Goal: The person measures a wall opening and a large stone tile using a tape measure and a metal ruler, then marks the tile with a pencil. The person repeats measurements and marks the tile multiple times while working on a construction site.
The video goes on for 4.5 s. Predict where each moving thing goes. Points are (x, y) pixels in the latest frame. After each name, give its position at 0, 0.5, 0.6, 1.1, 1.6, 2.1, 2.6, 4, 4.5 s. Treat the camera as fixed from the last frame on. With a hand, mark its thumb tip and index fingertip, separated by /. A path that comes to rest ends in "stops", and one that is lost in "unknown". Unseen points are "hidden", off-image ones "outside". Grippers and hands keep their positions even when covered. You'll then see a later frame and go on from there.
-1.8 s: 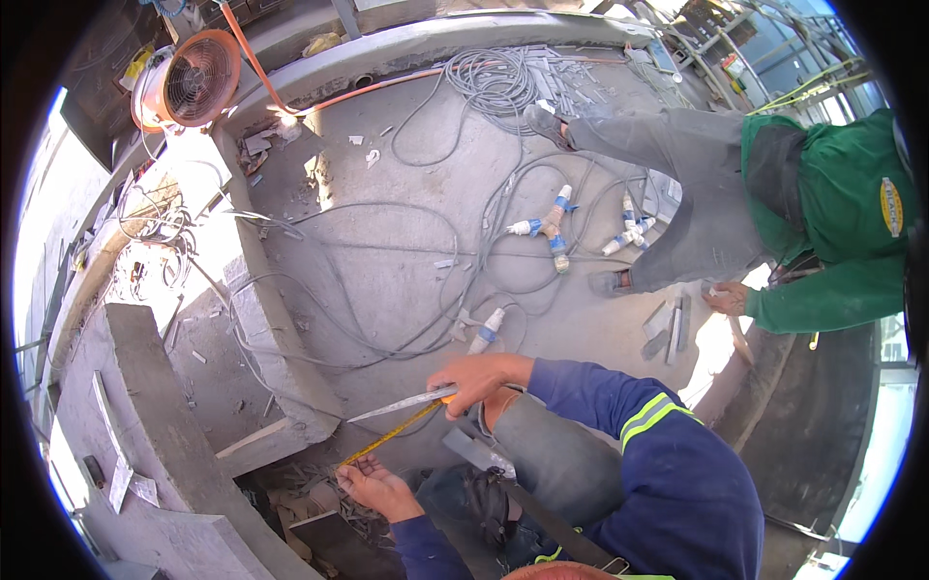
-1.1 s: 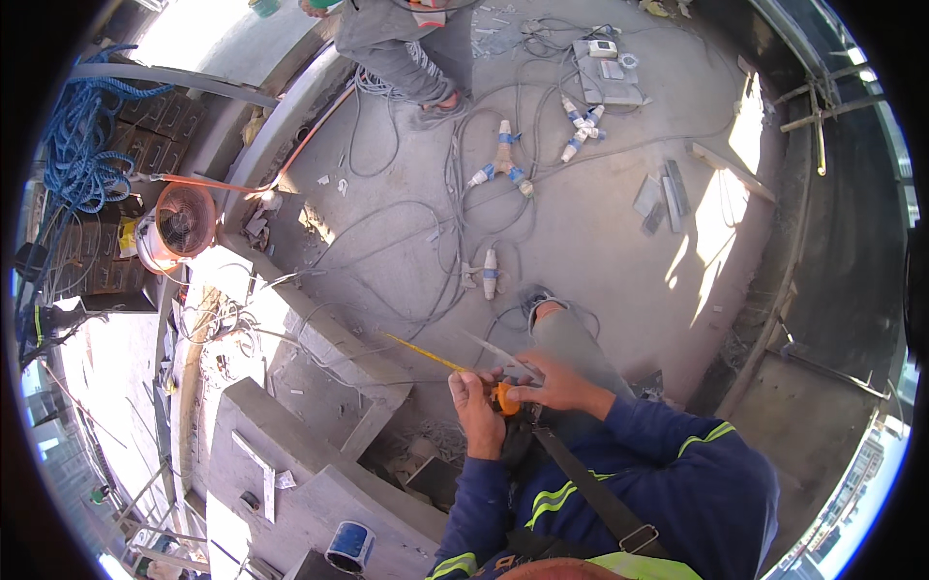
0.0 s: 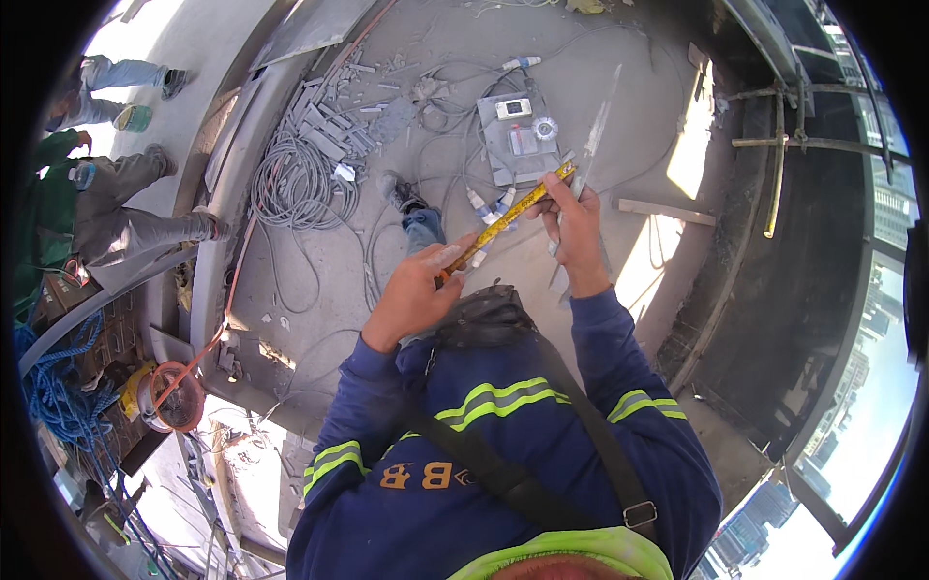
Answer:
yellow tape measure: (491, 232) (365, 60) (355, 44) (280, 28) outside outside outside outside outside
pointed metal strip (ruler): (589, 152) outside outside outside outside outside outside outside outside
left hand: (459, 282)/(471, 238) (323, 104)/(344, 69) (314, 88)/(333, 56) (268, 51)/(265, 35) (287, 10)/outside (290, 15)/(292, 1) (334, 16)/(341, 7) (349, 8)/(355, 4) (351, 6)/(357, 2)
right hand: (552, 178)/(544, 185) (444, 0)/(430, 19) outside/(416, 4) outside outside outside outside outside outside

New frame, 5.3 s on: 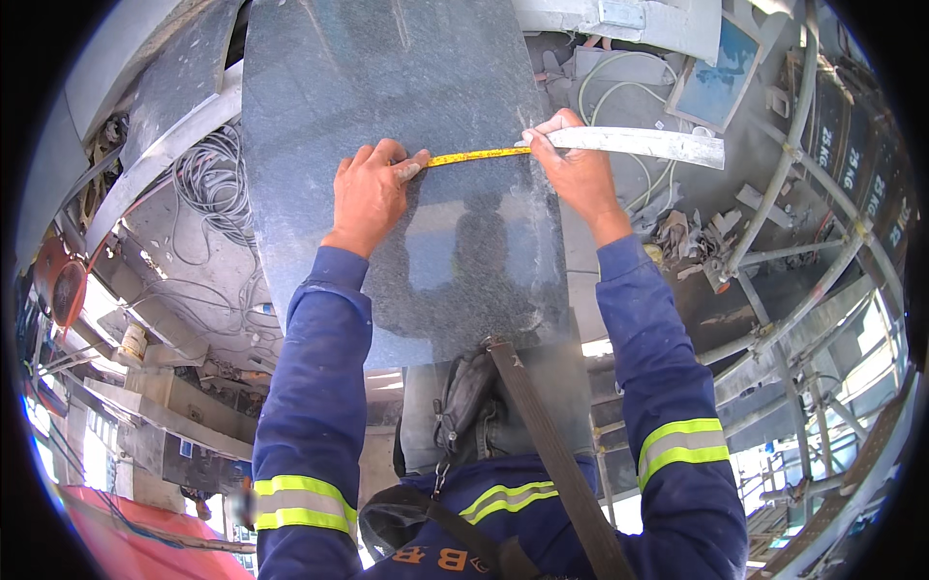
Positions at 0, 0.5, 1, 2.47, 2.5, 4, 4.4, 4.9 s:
pointed metal strip (ruler): (627, 141) (628, 155) (627, 166) (627, 176) (626, 178) (634, 161) (635, 151) (634, 136)
right hand: (531, 133)/(542, 138) (529, 140)/(542, 144) (527, 146)/(536, 144) (527, 151)/(533, 150) (527, 152)/(532, 151) (529, 145)/(532, 147) (529, 146)/(533, 148) (523, 129)/(527, 131)

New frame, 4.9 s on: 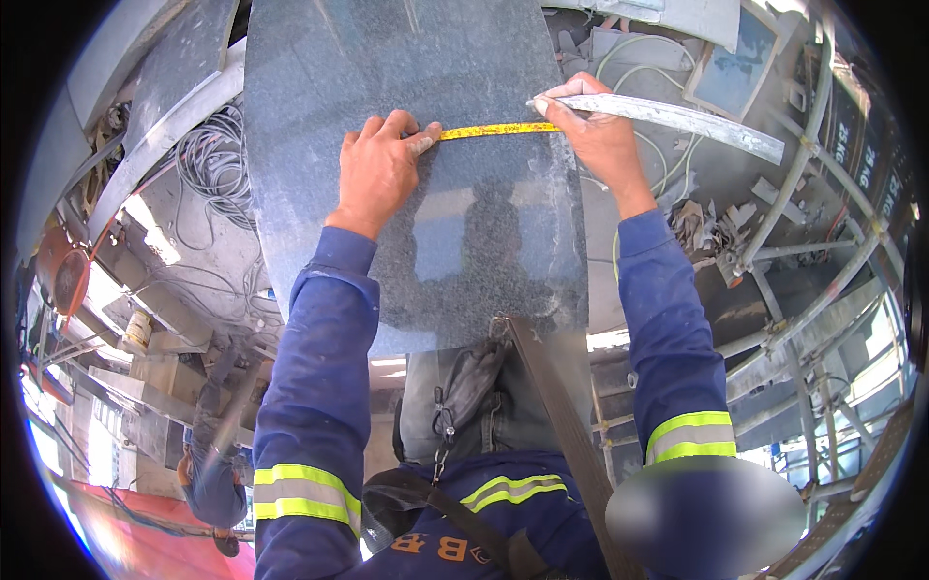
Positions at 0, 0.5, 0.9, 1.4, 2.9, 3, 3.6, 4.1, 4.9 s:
yellow tape measure: (472, 132) (467, 131) (467, 131) (467, 130) (474, 106) (473, 94) stops
pointed metal strip (ruler): (660, 113) (628, 105) (628, 104) (629, 107) (716, 189) (712, 194) (673, 100) (648, 61) (646, 60)
left hand: (411, 140)/(440, 127) (411, 140)/(441, 126) (411, 139)/(441, 125) (408, 139)/(440, 123) (412, 123)/(436, 108) (411, 110)/(434, 97) (407, 101)/(433, 92) stops
right hand: (543, 101)/(547, 103) (508, 117)/(515, 117) (509, 118)/(515, 117) (509, 116)/(516, 116) (658, 124)/(661, 125) (652, 130)/(654, 132) (561, 77)/(567, 75) (540, 80)/(547, 77) (539, 80)/(545, 78)

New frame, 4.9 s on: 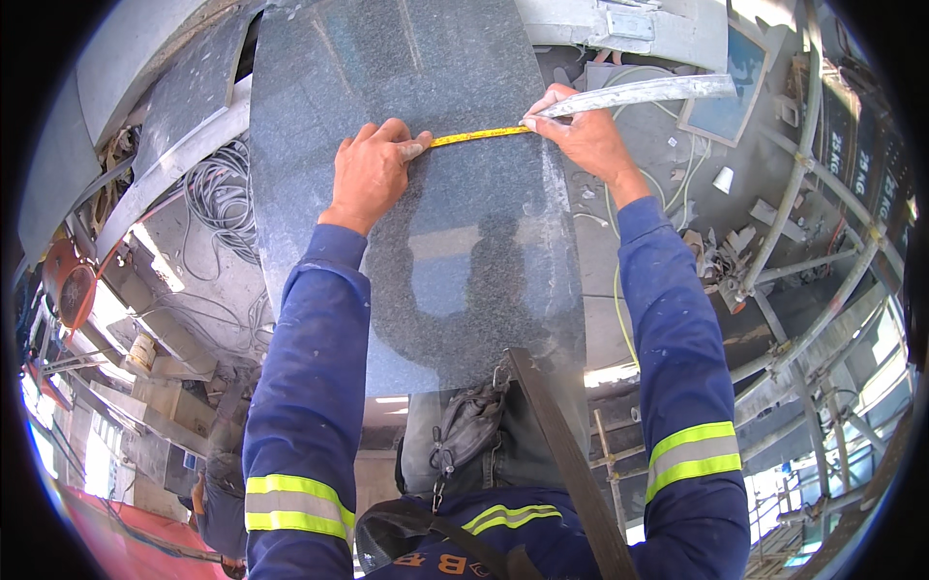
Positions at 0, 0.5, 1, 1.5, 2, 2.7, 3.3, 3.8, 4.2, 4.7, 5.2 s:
yellow tape measure: (462, 138) (462, 138) (461, 138) (462, 138) (461, 136) (453, 140) (453, 141) (452, 137) (455, 139) (474, 170) (452, 333)
pointed metal strip (ruler): (631, 94) (632, 94) (631, 89) (631, 87) (632, 90) (597, 80) (598, 83) (599, 86) (589, 73) (734, 236) (713, 265)
left hand: (408, 147)/(429, 140) (405, 149)/(428, 140) (405, 148)/(427, 140) (402, 148)/(426, 138) (406, 147)/(426, 138) (404, 151)/(427, 139) (403, 149)/(428, 139) (400, 149)/(428, 137) (402, 149)/(427, 136) (426, 203)/(434, 180) (485, 329)/(462, 289)
right hand: (529, 122)/(534, 120) (528, 125)/(533, 122) (527, 122)/(532, 119) (530, 122)/(535, 122) (528, 121)/(533, 119) (491, 125)/(498, 122) (492, 128)/(496, 126) (492, 124)/(500, 122) (493, 120)/(499, 116) (674, 187)/(672, 183) (651, 236)/(640, 226)

